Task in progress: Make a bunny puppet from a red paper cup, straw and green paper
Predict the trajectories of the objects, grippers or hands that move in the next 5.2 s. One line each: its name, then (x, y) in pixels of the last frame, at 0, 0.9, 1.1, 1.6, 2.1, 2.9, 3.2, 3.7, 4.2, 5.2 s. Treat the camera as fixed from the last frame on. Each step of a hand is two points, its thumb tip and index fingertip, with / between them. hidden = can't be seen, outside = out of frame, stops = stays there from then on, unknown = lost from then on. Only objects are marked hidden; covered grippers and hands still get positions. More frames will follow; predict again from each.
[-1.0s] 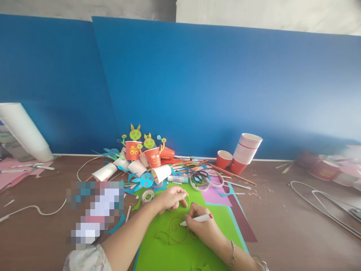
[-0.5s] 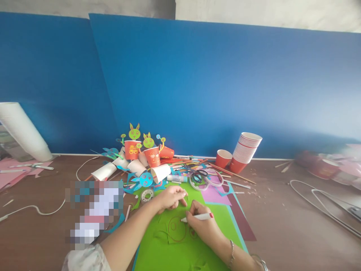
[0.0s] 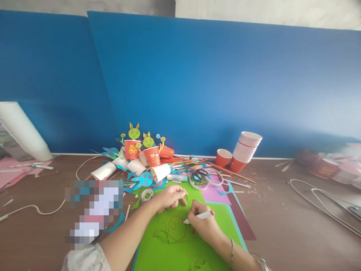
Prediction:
left hand: (187, 193)/(186, 197) (187, 192)/(186, 197) (187, 193)/(186, 197) (188, 193)/(187, 197) (186, 197)/(183, 199) (177, 215)/(179, 207) stops
right hand: (189, 214)/(194, 217) (185, 217)/(190, 219) (184, 216)/(189, 220) (188, 203)/(195, 212) (183, 211)/(190, 216) (186, 214)/(191, 217) stops

